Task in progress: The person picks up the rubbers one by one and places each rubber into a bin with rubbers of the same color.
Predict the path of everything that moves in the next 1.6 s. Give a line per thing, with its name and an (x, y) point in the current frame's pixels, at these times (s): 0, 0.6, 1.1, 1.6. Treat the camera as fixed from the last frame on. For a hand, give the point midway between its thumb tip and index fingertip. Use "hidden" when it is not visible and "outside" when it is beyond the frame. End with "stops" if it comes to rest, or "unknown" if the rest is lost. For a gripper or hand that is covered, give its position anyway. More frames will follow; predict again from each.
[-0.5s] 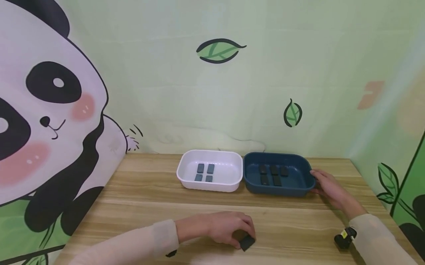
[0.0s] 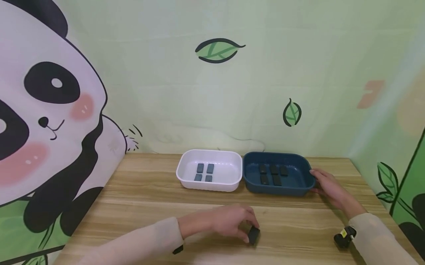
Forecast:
black rectangular rubber: (254, 236) (278, 183) (281, 175) hidden
left hand: (248, 226) (271, 181) (277, 172) unknown

